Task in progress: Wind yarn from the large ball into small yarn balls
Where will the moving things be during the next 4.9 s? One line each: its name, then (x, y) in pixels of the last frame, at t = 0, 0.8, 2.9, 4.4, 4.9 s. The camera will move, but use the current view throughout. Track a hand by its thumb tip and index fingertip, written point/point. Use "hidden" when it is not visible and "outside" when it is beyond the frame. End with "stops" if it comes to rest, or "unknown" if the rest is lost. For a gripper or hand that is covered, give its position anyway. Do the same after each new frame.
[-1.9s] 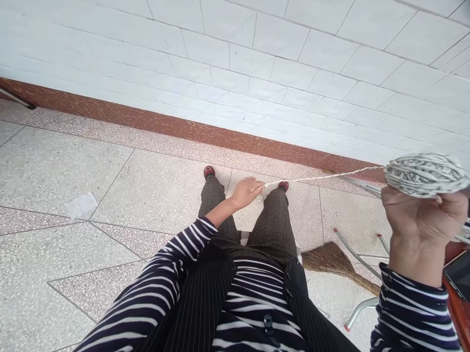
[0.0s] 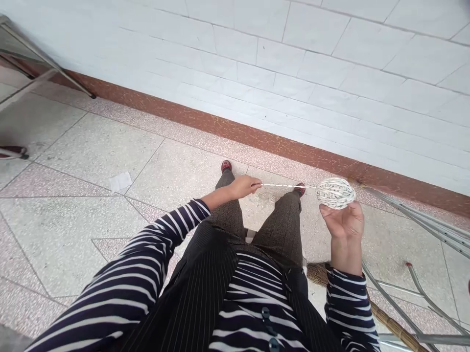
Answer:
grey-white yarn ball: (336, 193) (411, 204) (359, 166) hidden hidden
left hand: (262, 187)/(256, 193) (254, 36)/(256, 61) (258, 163)/(266, 160) (245, 182)/(246, 188) (245, 160)/(246, 162)
right hand: (344, 200)/(342, 190) (449, 220)/(411, 180) (371, 166)/(358, 147) unknown

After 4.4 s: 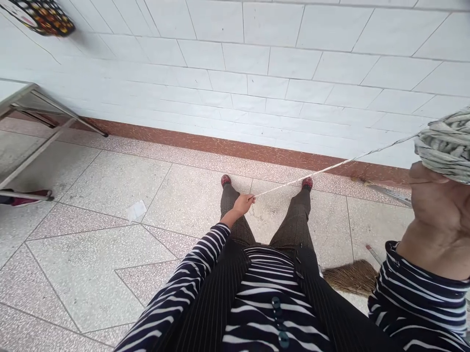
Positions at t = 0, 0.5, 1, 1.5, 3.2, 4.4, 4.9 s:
grey-white yarn ball: hidden hidden hidden (438, 153) (309, 177) hidden hidden
left hand: (253, 197)/(255, 203) (250, 177)/(251, 179) (239, 155)/(243, 152) (250, 184)/(255, 181) (275, 192)/(278, 182) (263, 208)/(266, 213) (263, 202)/(265, 205)

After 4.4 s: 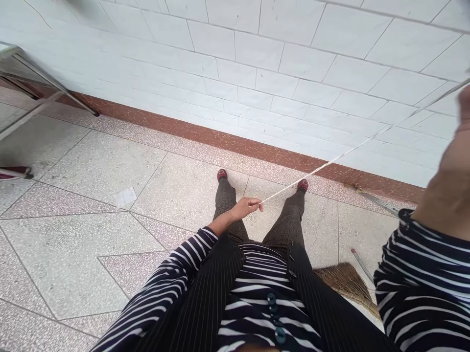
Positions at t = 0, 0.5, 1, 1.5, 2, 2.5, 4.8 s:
grey-white yarn ball: hidden hidden (357, 102) (310, 135) (272, 200) (299, 170) hidden
left hand: (260, 206)/(262, 212) (261, 200)/(262, 204) (273, 191)/(276, 174) (282, 194)/(283, 201) (268, 185)/(270, 189) (271, 199)/(269, 208) (265, 180)/(267, 186)

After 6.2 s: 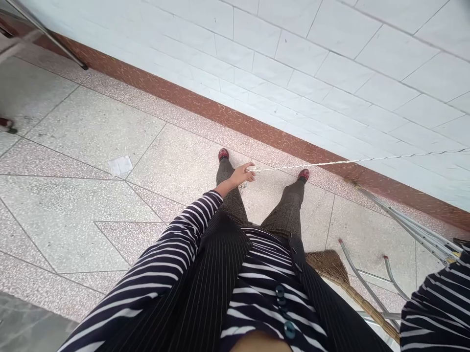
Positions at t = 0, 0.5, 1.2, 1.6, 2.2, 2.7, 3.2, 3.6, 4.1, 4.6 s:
grey-white yarn ball: hidden hidden (385, 151) (356, 153) (347, 177) (343, 182) (367, 193) (428, 208) hidden hidden
left hand: (253, 175)/(255, 167) (235, 160)/(237, 159) (296, 165)/(302, 162) (327, 165)/(328, 168) (269, 179)/(268, 186) (264, 178)/(267, 182) (262, 171)/(267, 173) (258, 162)/(265, 159) (275, 175)/(286, 180) (266, 175)/(273, 172)

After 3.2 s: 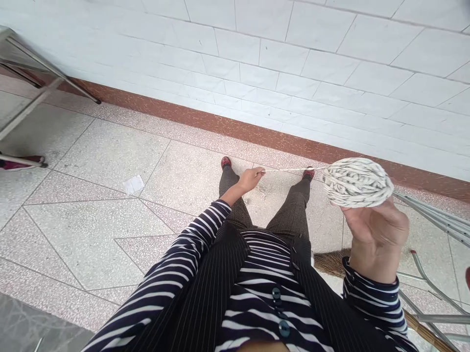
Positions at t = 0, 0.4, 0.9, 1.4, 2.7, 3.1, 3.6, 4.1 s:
grey-white yarn ball: (358, 183) (422, 191) hidden hidden (340, 167) (309, 175) (319, 167) (301, 176)
left hand: (260, 173)/(265, 174) (256, 165)/(262, 161) (273, 175)/(285, 179) (265, 177)/(272, 173) (263, 187)/(266, 192) (288, 182)/(292, 171) (282, 195)/(286, 199) (279, 195)/(277, 203)
right hand: (363, 197)/(368, 174) (434, 207)/(453, 175) unknown

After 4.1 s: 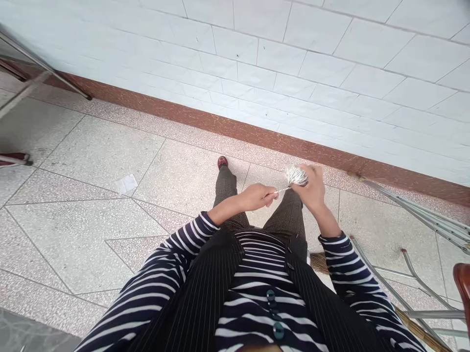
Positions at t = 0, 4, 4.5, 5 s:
left hand: (276, 196)/(273, 203) (254, 181)/(255, 185) (277, 140)/(284, 144) (273, 151)/(283, 156)

